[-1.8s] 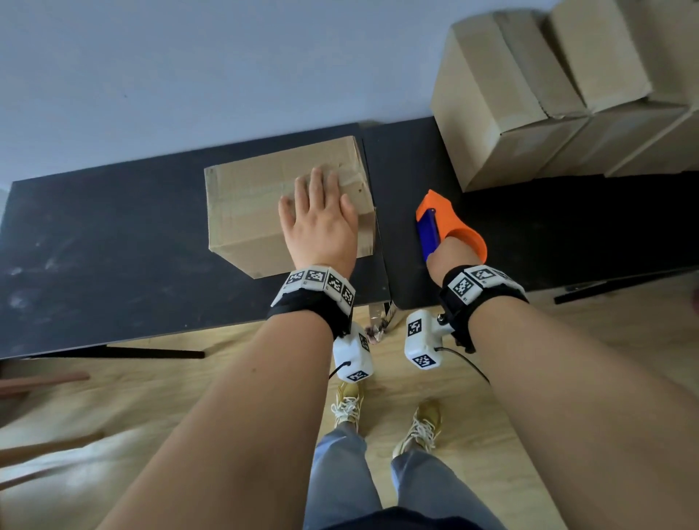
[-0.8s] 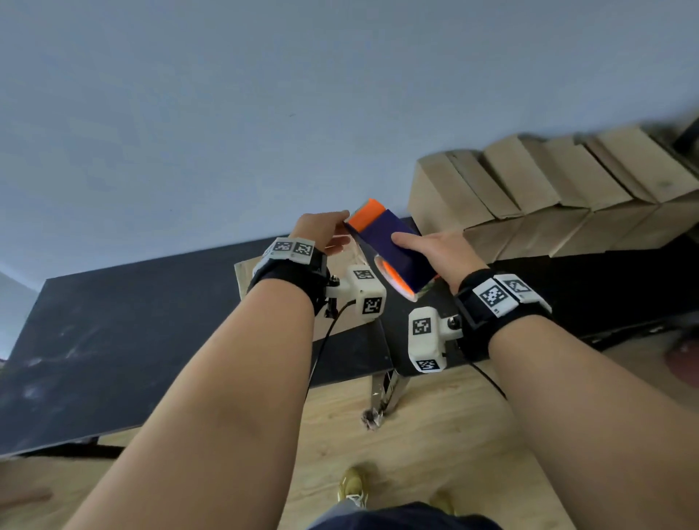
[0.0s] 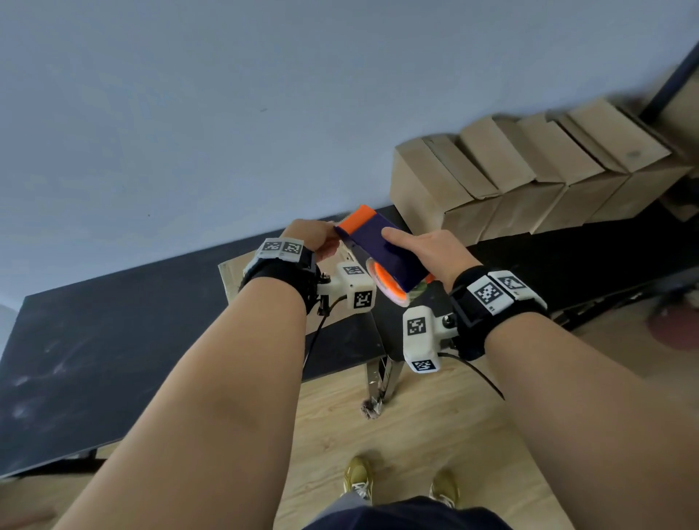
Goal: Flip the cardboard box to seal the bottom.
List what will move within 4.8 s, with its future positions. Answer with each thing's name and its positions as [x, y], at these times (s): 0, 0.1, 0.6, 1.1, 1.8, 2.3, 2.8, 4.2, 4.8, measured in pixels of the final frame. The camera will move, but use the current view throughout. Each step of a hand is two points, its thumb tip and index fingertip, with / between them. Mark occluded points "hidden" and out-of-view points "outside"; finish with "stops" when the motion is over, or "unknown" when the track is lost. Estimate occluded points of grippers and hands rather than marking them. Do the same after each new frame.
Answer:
small brown cardboard box: [300, 282] [300, 282] [300, 282] [300, 282] [303, 258] [298, 260] [297, 266] [306, 265] [313, 268]
orange and purple tape dispenser: [382, 252] [385, 254] [398, 287] [381, 281] [378, 277] [377, 274] [376, 274] [380, 293] [415, 297]
left hand: [337, 237]/[335, 235] [337, 227]/[339, 225] [324, 207]/[324, 204] [329, 212]/[333, 207] [323, 223]/[321, 223] [325, 225]/[334, 219] [329, 249]/[337, 229] [349, 255]/[336, 231] [358, 267]/[336, 230]
right hand: [382, 233]/[392, 257] [386, 233]/[400, 257] [388, 265]/[403, 280] [379, 254]/[395, 271] [378, 251]/[395, 269] [377, 248]/[395, 267] [373, 250]/[388, 269] [379, 272]/[390, 288] [415, 288]/[424, 299]

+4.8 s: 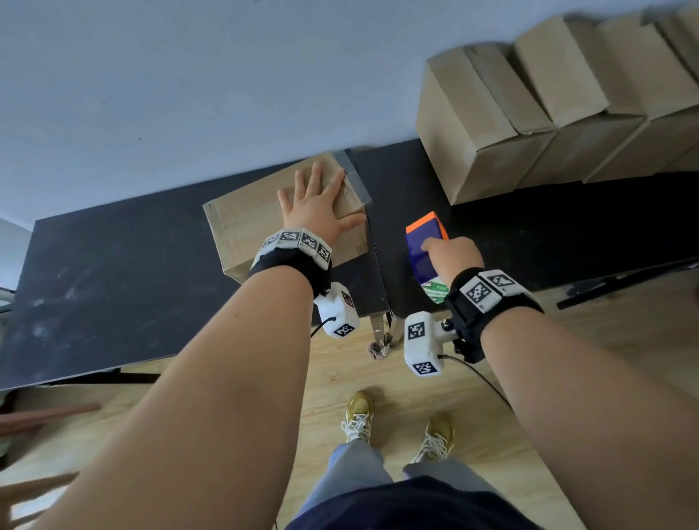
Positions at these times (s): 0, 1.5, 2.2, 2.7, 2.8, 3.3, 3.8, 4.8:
small brown cardboard box: [284, 216] [314, 180] stops
orange and purple tape dispenser: [427, 251] hidden hidden hidden hidden hidden hidden [421, 235]
left hand: [364, 213]/[342, 167] [291, 215]/[306, 190] [275, 226]/[288, 218] [276, 223]/[288, 218] [277, 223]/[289, 217] [280, 223]/[287, 225] [291, 219]/[292, 216] [300, 220]/[288, 227]
right hand: [428, 242]/[438, 254] [383, 191]/[367, 186] [366, 204]/[359, 204] [365, 203]/[361, 202] [364, 202]/[361, 202] [362, 201]/[360, 204] [356, 204]/[365, 218] [329, 213]/[356, 204]

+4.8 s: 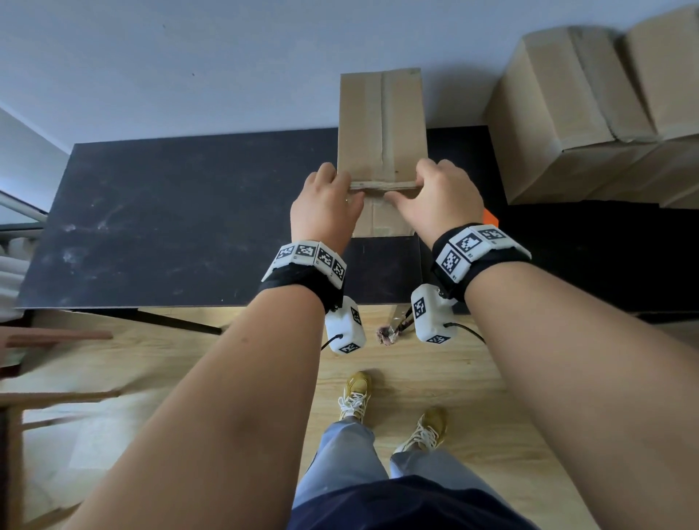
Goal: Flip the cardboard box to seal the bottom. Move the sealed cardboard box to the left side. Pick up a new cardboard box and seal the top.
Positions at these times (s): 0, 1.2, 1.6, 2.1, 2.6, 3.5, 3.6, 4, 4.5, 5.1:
small brown cardboard box: [381, 153] [385, 154] [351, 158] [288, 152] [275, 138] [260, 150] stops
orange and purple tape dispenser: [489, 221] [489, 221] [489, 221] [489, 221] [489, 221] [504, 238] [505, 240] [600, 249] [678, 233] outside
small brown cardboard box: [566, 115] [566, 115] [566, 115] [566, 115] [566, 115] [566, 115] [566, 115] [566, 115] [559, 111] [509, 163]
left hand: [356, 193]/[341, 198] [336, 194]/[348, 187] [287, 199]/[294, 182] [207, 190]/[222, 177] [288, 168]/[304, 142] [441, 227]/[455, 209] [448, 223]/[462, 203] [548, 179]/[560, 151] [582, 172]/[630, 118] [544, 225]/[589, 173]
right hand: [389, 191]/[420, 186] [430, 192]/[422, 192] [381, 190]/[375, 190] [308, 172]/[295, 167] [394, 171]/[382, 164] unknown

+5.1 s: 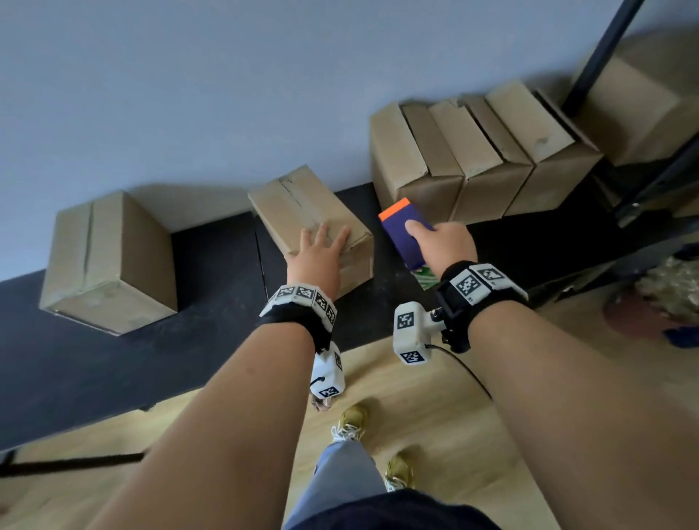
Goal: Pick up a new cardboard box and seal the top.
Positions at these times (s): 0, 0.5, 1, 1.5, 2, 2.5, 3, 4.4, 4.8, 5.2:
orange and purple tape dispenser: [408, 237] [382, 218] [334, 204] [313, 193] [302, 195] [306, 201] [298, 203] [294, 204] [300, 212] [353, 250]
small brown cardboard box: [313, 227] [325, 250] [325, 250] [325, 250] [325, 250] [325, 250] [325, 250] [305, 246] [305, 245] [319, 243]
left hand: [331, 270]/[346, 226] [323, 184]/[329, 200] [288, 169]/[306, 202] [284, 188]/[293, 191] [270, 181]/[268, 182] [249, 158]/[250, 169] [257, 169]/[259, 180] [269, 203]/[285, 197] [259, 210]/[281, 186] [272, 208]/[284, 189]
right hand: [410, 222]/[425, 251] [385, 198]/[394, 225] [336, 185]/[350, 203] [323, 173]/[331, 186] [311, 178]/[325, 199] [305, 182]/[327, 203] [302, 188]/[324, 208] [291, 192]/[309, 213] [302, 198]/[316, 214] [348, 231]/[370, 244]

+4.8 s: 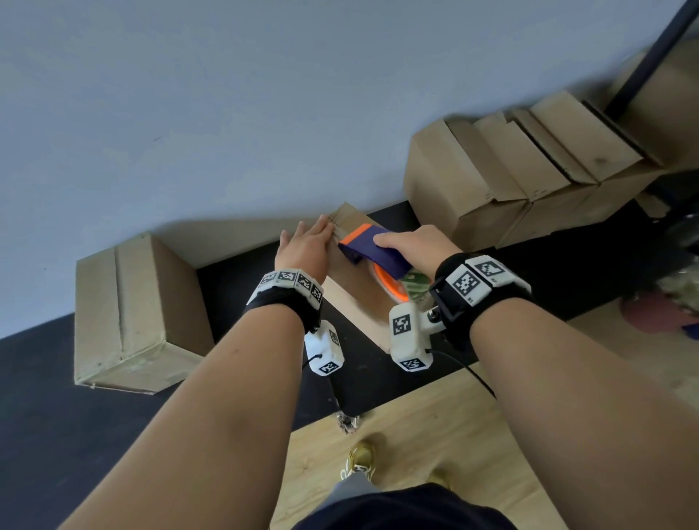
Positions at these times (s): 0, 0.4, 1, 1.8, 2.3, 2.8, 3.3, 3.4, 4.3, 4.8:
orange and purple tape dispenser: [379, 259] [443, 298] [438, 300] [486, 336] [492, 341] [502, 343] [502, 357] [503, 359] [472, 336] [496, 343]
small brown cardboard box: [355, 279] [364, 272] [356, 269] [361, 268] [365, 271] [369, 270] [373, 272] [373, 272] [373, 265] [367, 277]
left hand: [311, 248]/[330, 219] [325, 245]/[333, 221] [370, 272]/[363, 246] [383, 275]/[381, 252] [418, 315]/[406, 265] [418, 309]/[408, 268] [418, 307]/[409, 269] [418, 307]/[408, 270] [430, 291]/[414, 258] [428, 286]/[404, 256]
right hand: [375, 240]/[389, 256] [435, 277]/[453, 287] [431, 279]/[452, 287] [483, 319]/[494, 327] [488, 325]/[504, 341] [500, 326]/[510, 342] [501, 343]/[509, 354] [501, 345]/[513, 355] [467, 312]/[474, 323] [487, 317]/[502, 333]

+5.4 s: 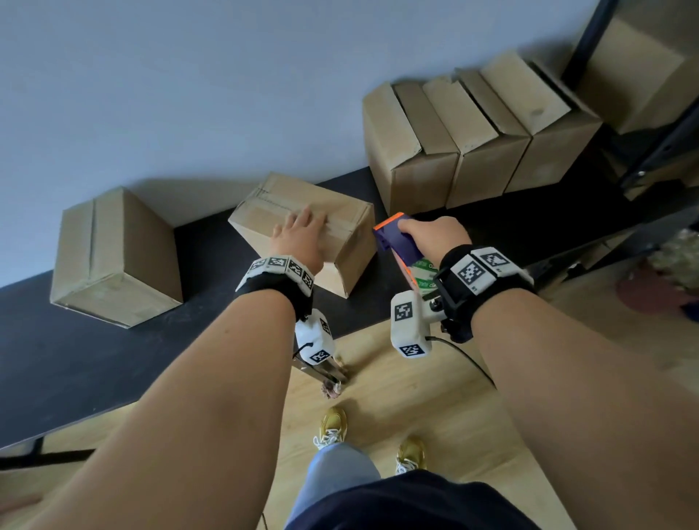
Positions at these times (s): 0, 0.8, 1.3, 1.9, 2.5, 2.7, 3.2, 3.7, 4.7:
orange and purple tape dispenser: [403, 249] [401, 221] [392, 215] [379, 207] [384, 212] [374, 211] [377, 215] [377, 216] [408, 244]
small brown cardboard box: [308, 229] [325, 250] [325, 250] [325, 250] [325, 250] [325, 250] [326, 244] [324, 240] [330, 235]
left hand: [312, 250]/[324, 211] [331, 201]/[330, 209] [348, 200]/[356, 205] [335, 190]/[337, 192] [319, 162]/[326, 166] [325, 167]/[327, 170] [336, 172]/[334, 179] [325, 177]/[332, 179] [329, 208]/[341, 185]
right hand: [401, 223]/[413, 239] [399, 197]/[416, 229] [394, 192]/[409, 223] [380, 184]/[396, 215] [381, 186]/[403, 210] [373, 186]/[393, 208] [373, 190]/[395, 210] [376, 189]/[401, 210] [404, 222]/[424, 241]

